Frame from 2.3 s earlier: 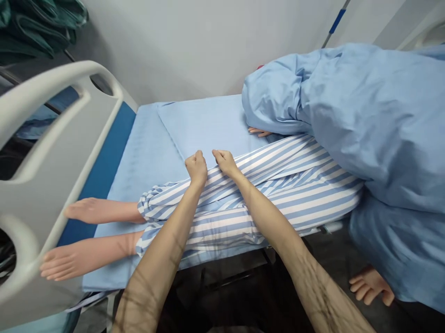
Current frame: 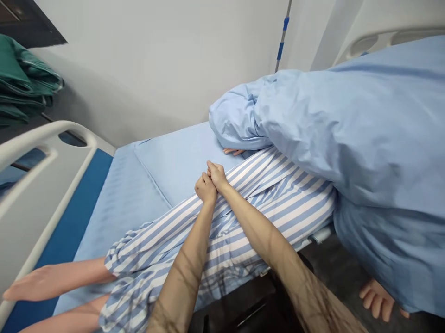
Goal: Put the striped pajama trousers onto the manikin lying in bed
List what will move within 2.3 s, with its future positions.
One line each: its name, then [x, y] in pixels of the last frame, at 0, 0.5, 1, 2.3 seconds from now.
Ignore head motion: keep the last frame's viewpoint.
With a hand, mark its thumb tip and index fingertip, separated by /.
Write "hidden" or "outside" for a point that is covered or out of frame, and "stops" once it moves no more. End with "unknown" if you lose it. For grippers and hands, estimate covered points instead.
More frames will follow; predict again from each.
left hand: [203, 175]/[212, 182] [205, 175]/[209, 186] [203, 170]/[207, 179] [218, 172]/[220, 178]
right hand: [207, 162]/[212, 172] [205, 159]/[215, 170] [215, 165]/[222, 175] [226, 155]/[226, 166]

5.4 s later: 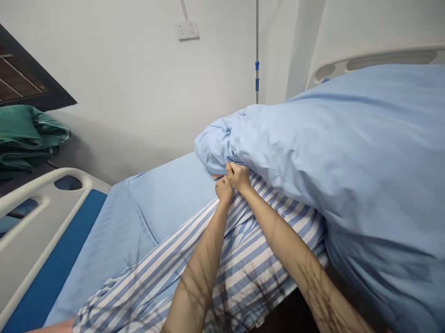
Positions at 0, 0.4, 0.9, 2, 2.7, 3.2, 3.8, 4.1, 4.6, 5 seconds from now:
blue and white striped pajama trousers: [222, 257] [233, 255] [233, 255] [222, 258] [208, 268] [205, 270] [217, 263] stops
left hand: [226, 177]/[232, 184] [187, 190]/[186, 200] [105, 268]/[100, 288] [119, 276]/[131, 275] [122, 266]/[135, 267] [128, 265]/[142, 264] [122, 262]/[134, 268] [94, 248]/[110, 255] [135, 249]/[149, 247] [139, 246]/[152, 250]
right hand: [227, 166]/[227, 174] [230, 172]/[229, 178] [232, 172]/[232, 179] [113, 270]/[118, 284] [104, 262]/[122, 273] [94, 270]/[119, 274] [124, 257]/[136, 266] [125, 249]/[138, 259] [129, 246]/[138, 258] [123, 241]/[135, 251]

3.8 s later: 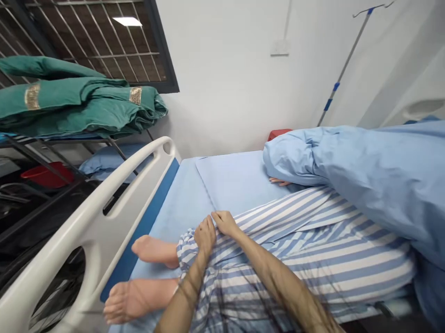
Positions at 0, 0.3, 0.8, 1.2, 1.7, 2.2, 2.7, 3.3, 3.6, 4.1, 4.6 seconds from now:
blue and white striped pajama trousers: [289, 250] [293, 249] [289, 249] [290, 248] [297, 246] [294, 245] [292, 250] [298, 249] [301, 249] [291, 250] [291, 250]
left hand: [209, 215]/[214, 224] [203, 197]/[211, 206] [216, 210]/[222, 214] [219, 209]/[225, 217] [216, 205]/[220, 217] [228, 205]/[233, 213] [228, 207]/[234, 213] [229, 205]/[233, 214] [232, 195]/[237, 202] [239, 205]/[242, 210] [240, 206]/[244, 213]
right hand: [213, 212]/[219, 223] [216, 207]/[222, 218] [218, 206]/[221, 218] [219, 200]/[226, 211] [226, 204]/[231, 215] [230, 200]/[232, 212] [230, 193]/[237, 205] [238, 200]/[243, 211] [238, 199]/[243, 210] [243, 197]/[246, 207] [244, 200]/[243, 207]

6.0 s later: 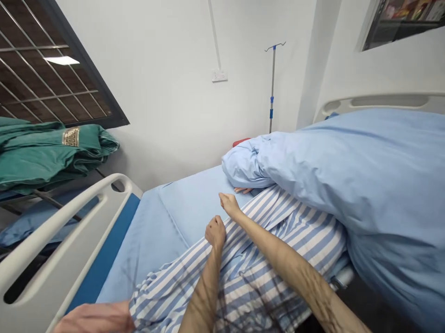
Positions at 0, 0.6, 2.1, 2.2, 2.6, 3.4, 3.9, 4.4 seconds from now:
blue and white striped pajama trousers: [243, 264] [247, 259] [246, 261] [246, 260] [252, 258] [248, 262] [253, 260] [252, 258]
left hand: [216, 218]/[222, 224] [213, 212]/[217, 221] [222, 212]/[225, 221] [222, 212]/[225, 221] [227, 202]/[232, 208] [230, 208]/[235, 211] [229, 205]/[235, 209] [230, 195]/[237, 198]
right hand: [219, 194]/[224, 205] [220, 207]/[228, 216] [224, 208]/[227, 218] [224, 208]/[227, 217] [231, 197]/[236, 206] [228, 196]/[235, 205] [232, 201]/[232, 210] [237, 192]/[241, 202]

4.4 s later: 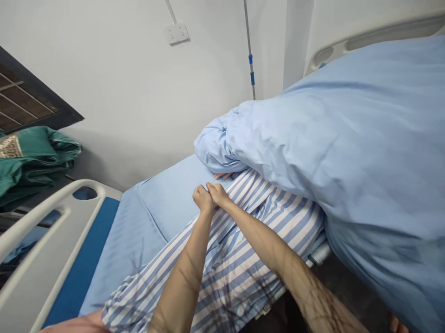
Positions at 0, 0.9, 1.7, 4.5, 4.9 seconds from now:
left hand: [199, 187]/[206, 190] [208, 194]/[214, 199] [209, 184]/[216, 188] unknown
right hand: [206, 183]/[210, 193] [207, 185]/[211, 195] [211, 179]/[217, 188] [223, 170]/[225, 180] [224, 167]/[226, 177]

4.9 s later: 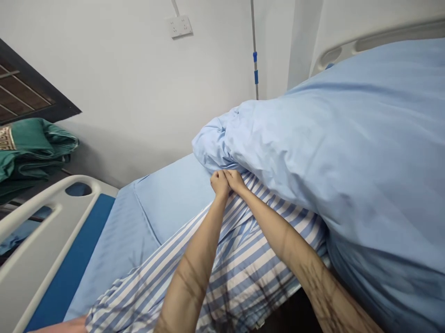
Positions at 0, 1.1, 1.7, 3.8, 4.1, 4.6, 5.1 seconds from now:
blue and white striped pajama trousers: [222, 254] [239, 245] [220, 267] [202, 291] [212, 276] stops
left hand: [220, 171]/[226, 176] [198, 211]/[194, 222] [116, 332]/outside outside/[122, 321] [119, 321]/[131, 314] [99, 319]/outside [132, 319]/[143, 322]
right hand: [223, 169]/[225, 180] [227, 173]/[230, 182] [229, 175]/[233, 183] outside outside [120, 321]/[128, 327] [129, 309]/outside

